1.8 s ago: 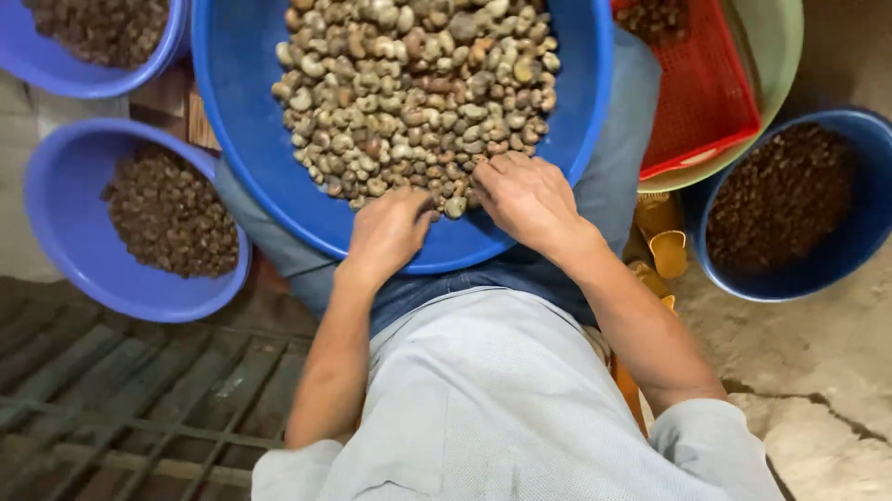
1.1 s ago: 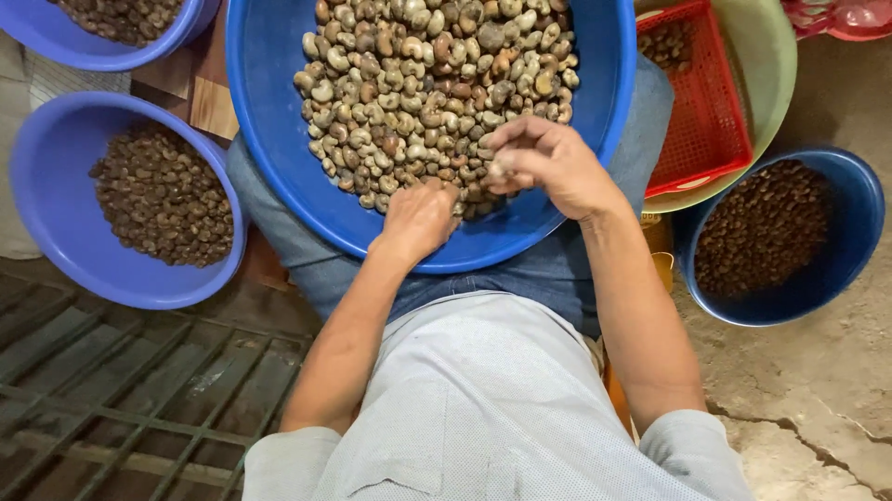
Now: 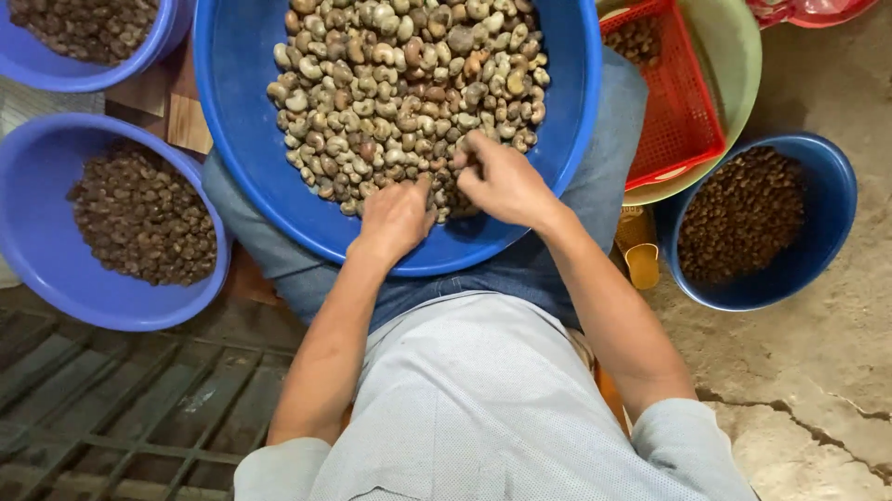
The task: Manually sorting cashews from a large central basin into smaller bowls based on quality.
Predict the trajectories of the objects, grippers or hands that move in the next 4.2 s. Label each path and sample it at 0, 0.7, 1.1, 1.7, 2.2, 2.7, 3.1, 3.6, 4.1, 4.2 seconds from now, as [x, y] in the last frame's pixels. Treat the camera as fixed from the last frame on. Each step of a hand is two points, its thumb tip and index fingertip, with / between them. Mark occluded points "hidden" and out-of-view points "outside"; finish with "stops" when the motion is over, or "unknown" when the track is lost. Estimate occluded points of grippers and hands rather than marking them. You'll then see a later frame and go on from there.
left hand: [428, 214]/[421, 194] [372, 187]/[397, 164] [415, 167]/[408, 157] [422, 170]/[417, 163] [429, 186]/[424, 177] [427, 189]/[424, 181] [378, 162]/[408, 169] [415, 167]/[414, 159] [406, 170]/[414, 175] [413, 169]/[411, 158]
right hand: [466, 174]/[462, 164] [446, 188]/[439, 170] [451, 190]/[451, 181] [463, 160]/[470, 157] [448, 159]/[444, 140] [458, 137]/[466, 131] [465, 186]/[471, 165] [452, 129]/[462, 154] [470, 171]/[458, 145] [468, 172]/[458, 149]

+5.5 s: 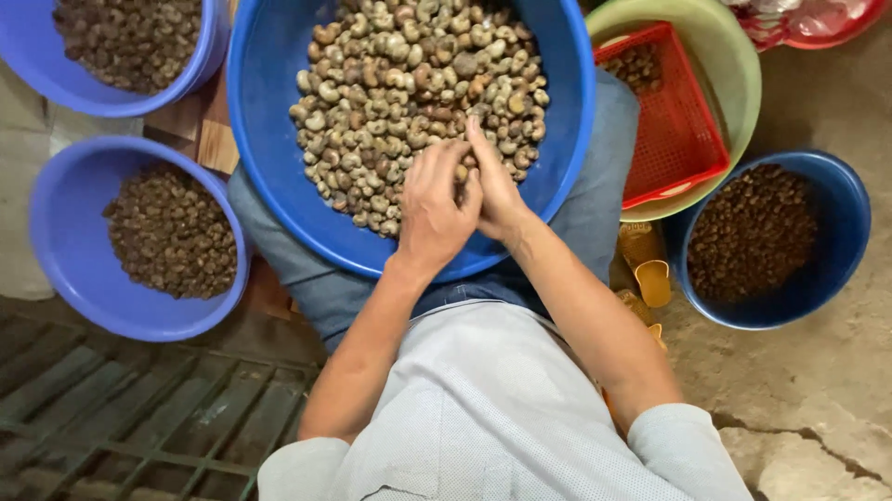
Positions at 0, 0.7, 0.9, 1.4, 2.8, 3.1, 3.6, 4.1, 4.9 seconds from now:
handful of cashews: [464, 178] [671, 129] [641, 155] hidden hidden hidden hidden hidden hidden
left hand: [476, 173]/[473, 147] [452, 183]/[451, 170] [457, 184]/[453, 165] [459, 192]/[460, 181] [422, 179]/[434, 157] [428, 170]/[431, 171] [429, 187]/[429, 190] [440, 183]/[438, 188] [410, 168]/[423, 179]
right hand: [476, 138]/[440, 158] [714, 107]/[678, 112] [671, 139]/[650, 141] [647, 125]/[658, 121] [481, 173]/[482, 166] [480, 155]/[482, 159] [469, 182]/[459, 170] [470, 180]/[482, 164] [459, 193]/[464, 182]

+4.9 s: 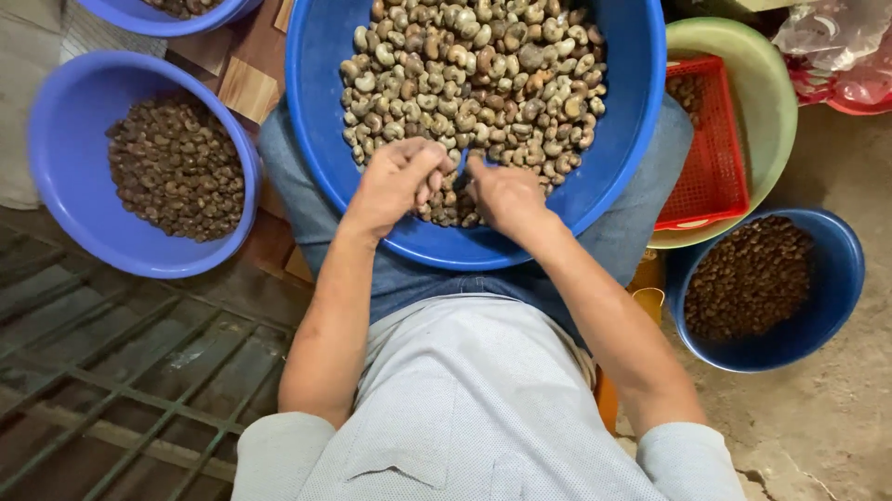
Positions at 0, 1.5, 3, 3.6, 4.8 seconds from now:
handful of cashews: hidden hidden [540, 175] [601, 155] hidden
left hand: [438, 151]/[448, 165] [474, 165]/[476, 179] [474, 166]/[464, 154] [472, 148]/[476, 128] [454, 205]/[450, 204]
right hand: [473, 186]/[480, 176] [509, 190]/[509, 178] [566, 123]/[536, 140] [644, 103]/[596, 118] [532, 185]/[535, 179]

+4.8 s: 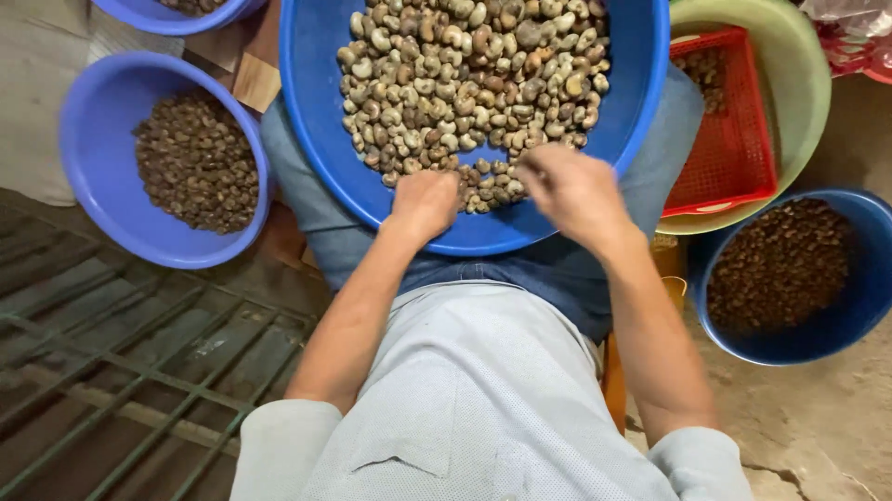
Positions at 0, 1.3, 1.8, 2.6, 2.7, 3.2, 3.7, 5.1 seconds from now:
left hand: [449, 197]/[446, 196] [450, 199]/[445, 180] [462, 188]/[439, 192] [421, 163]/[437, 159] [426, 166]/[432, 168] [438, 188]/[434, 199] [436, 188]/[434, 191] [451, 183]/[444, 179]
right hand: [522, 173]/[524, 167] [481, 188]/[489, 180] [471, 190]/[484, 182] [464, 190]/[479, 179] [465, 196]/[486, 186] [467, 199]/[493, 202] [459, 136]/[474, 178] [488, 178]/[489, 169]

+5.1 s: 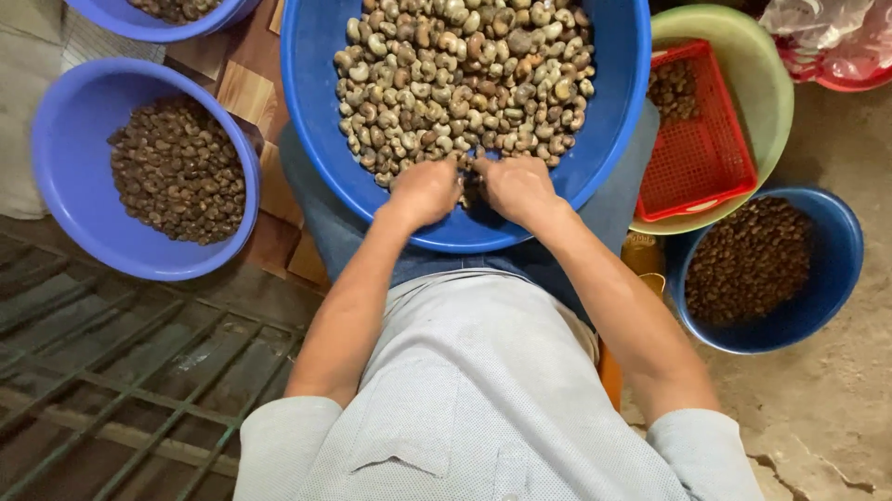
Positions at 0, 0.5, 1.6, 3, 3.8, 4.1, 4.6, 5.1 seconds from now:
handful of cashews: hidden [455, 166] [708, 159] hidden hidden hidden hidden hidden
left hand: [450, 185]/[443, 181] [439, 136]/[443, 135] [521, 442]/[571, 475] [416, 494]/[360, 466] outside/[413, 478] outside/[425, 488] outside outside
right hand: [486, 180]/[486, 171] [472, 166]/[470, 166] [749, 137]/[729, 145] [512, 138]/[511, 145] [489, 179]/[498, 158] [500, 146]/[479, 120] [469, 155]/[476, 147] [468, 161]/[476, 141]

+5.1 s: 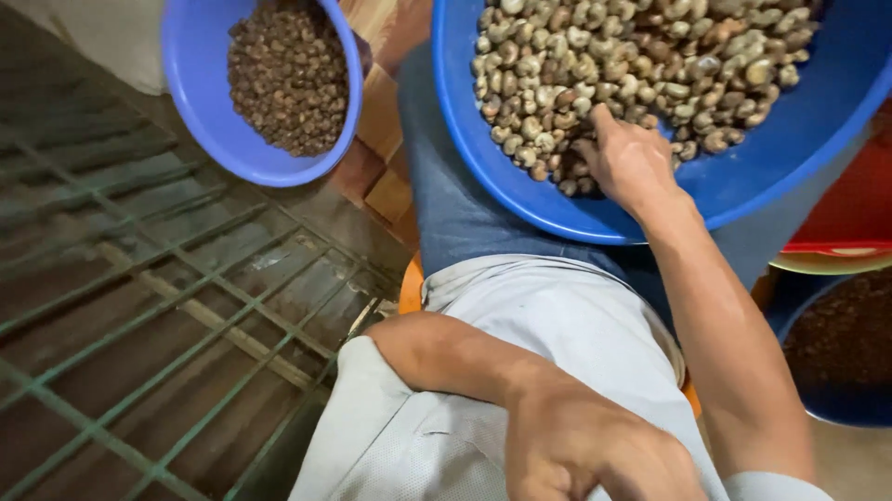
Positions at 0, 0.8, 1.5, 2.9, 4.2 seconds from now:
left hand: outside outside [597, 160]/[596, 148] [564, 166]/[567, 157] [590, 157]/[586, 144]
right hand: [588, 146]/[606, 127] [648, 104]/[644, 147] [617, 159]/[632, 152] [614, 168]/[624, 166] [645, 113]/[660, 129]

